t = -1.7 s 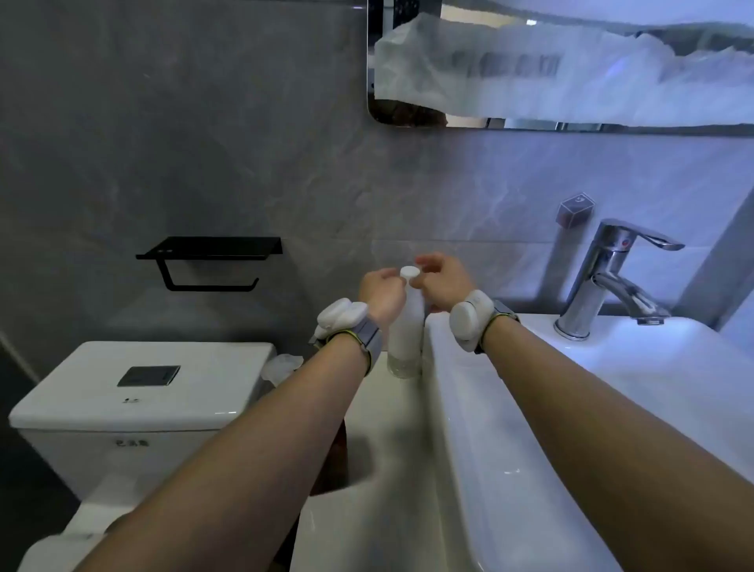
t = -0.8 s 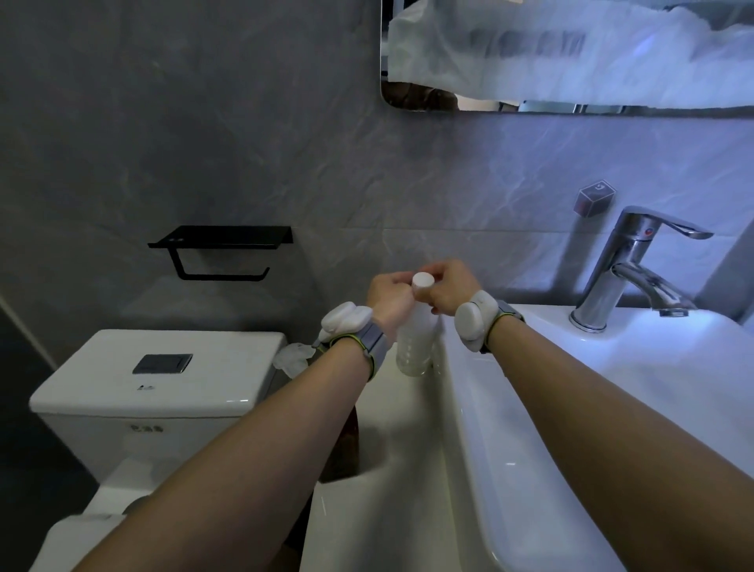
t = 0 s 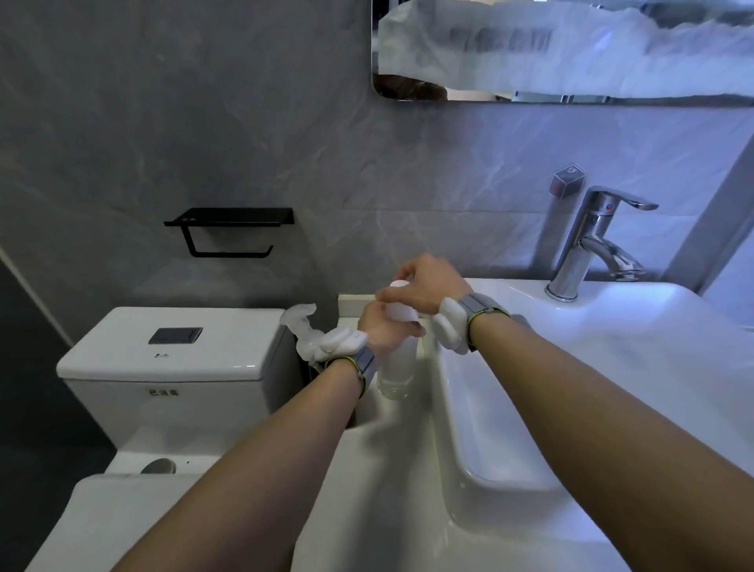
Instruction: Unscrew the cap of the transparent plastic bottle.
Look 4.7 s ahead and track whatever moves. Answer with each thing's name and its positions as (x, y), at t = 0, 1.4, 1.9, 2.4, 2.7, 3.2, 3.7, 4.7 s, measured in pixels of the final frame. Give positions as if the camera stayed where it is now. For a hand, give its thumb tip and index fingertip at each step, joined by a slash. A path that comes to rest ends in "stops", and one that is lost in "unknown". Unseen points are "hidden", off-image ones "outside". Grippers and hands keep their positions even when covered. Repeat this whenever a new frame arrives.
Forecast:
transparent plastic bottle: (398, 351) (398, 392) (398, 405) (406, 392) (398, 397) (395, 392) (397, 395) (387, 407)
left hand: (423, 327)/(408, 312) (434, 337)/(430, 331) (432, 351)/(436, 348) (437, 342)/(424, 343) (433, 363)/(438, 348) (434, 347)/(422, 337) (431, 352)/(421, 346) (410, 365)/(409, 371)
right hand: (376, 292)/(394, 289) (399, 288)/(413, 302) (392, 304)/(413, 315) (404, 282)/(423, 290) (400, 289)/(419, 300) (396, 289)/(411, 299) (395, 282)/(395, 282) (402, 342)/(391, 332)

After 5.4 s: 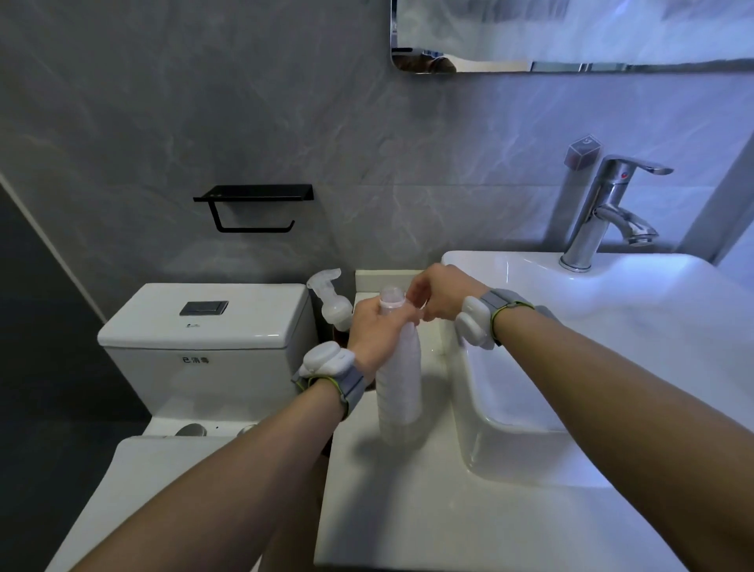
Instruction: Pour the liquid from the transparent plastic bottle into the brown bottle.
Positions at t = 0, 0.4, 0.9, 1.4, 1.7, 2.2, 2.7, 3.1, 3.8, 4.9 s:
transparent plastic bottle: (398, 369) (406, 306) (404, 335) (405, 369) (410, 381) (417, 394) (423, 395) (427, 392) (425, 386) (426, 384)
white pump dispenser head: (331, 298) (331, 298) (331, 298) (329, 299) (331, 296) (329, 288) (330, 290) (330, 289) (325, 283) (325, 283)
left hand: (419, 310)/(418, 318) (422, 220)/(417, 239) (307, 215)/(299, 225) (346, 292)/(338, 294) (341, 289)/(341, 284) (339, 277)/(343, 278) (341, 278)/(343, 281) (339, 277)/(340, 279) (333, 271)/(335, 273) (335, 271)/(337, 275)
right hand: (430, 315)/(410, 305) (403, 317)/(408, 301) (365, 293)/(384, 277) (353, 304)/(367, 314) (349, 320)/(365, 325) (348, 335)/(370, 341) (346, 336)/(366, 340) (345, 336)/(364, 337) stops

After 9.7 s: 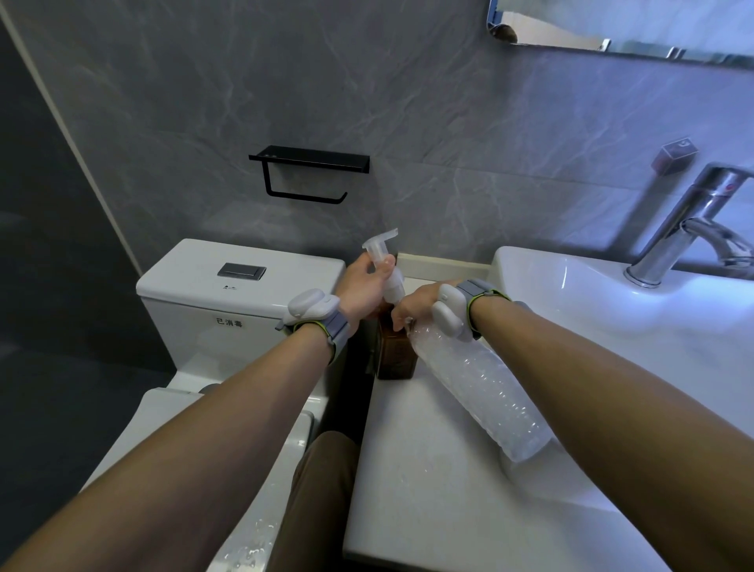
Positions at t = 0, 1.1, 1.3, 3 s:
transparent plastic bottle: (476, 381) (476, 380) (478, 381) (490, 343)
right hand: (391, 325)/(407, 329) (393, 323)/(411, 325) (396, 321)/(413, 324) (414, 317)/(419, 321)

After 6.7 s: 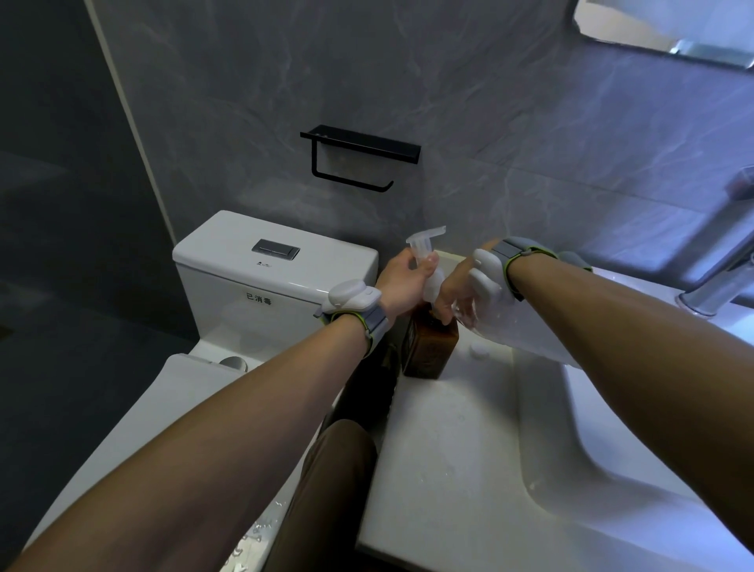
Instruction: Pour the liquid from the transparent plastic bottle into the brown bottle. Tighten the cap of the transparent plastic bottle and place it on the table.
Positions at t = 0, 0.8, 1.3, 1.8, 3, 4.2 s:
transparent plastic bottle: hidden hidden hidden (531, 334) (560, 354) (498, 338)
white pump dispenser head: hidden (426, 260) (427, 260) (428, 261) (431, 275) (437, 271)

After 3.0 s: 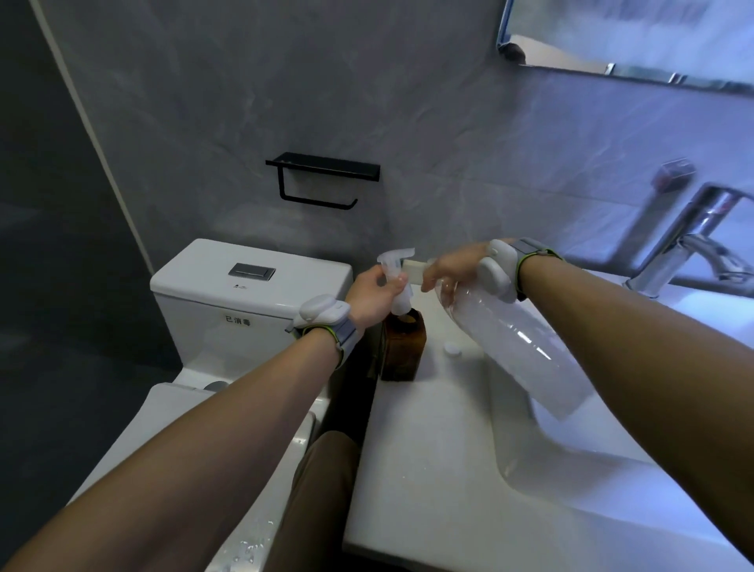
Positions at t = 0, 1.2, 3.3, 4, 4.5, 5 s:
transparent plastic bottle: (515, 342) (460, 333) (440, 356) (441, 357) stops
small white bottle cap: (452, 349) hidden hidden (476, 284) (470, 281) (483, 282)
left hand: (407, 273)/(401, 272) (469, 298)/(444, 245) (472, 343)/(472, 319) (475, 328)/(465, 311) (480, 327)/(470, 309) (485, 334)/(483, 321)
right hand: (428, 290)/(432, 291) (440, 257)/(460, 281) (450, 315)/(449, 320) (461, 273)/(460, 274) (458, 293)/(447, 274) (468, 300)/(460, 279)

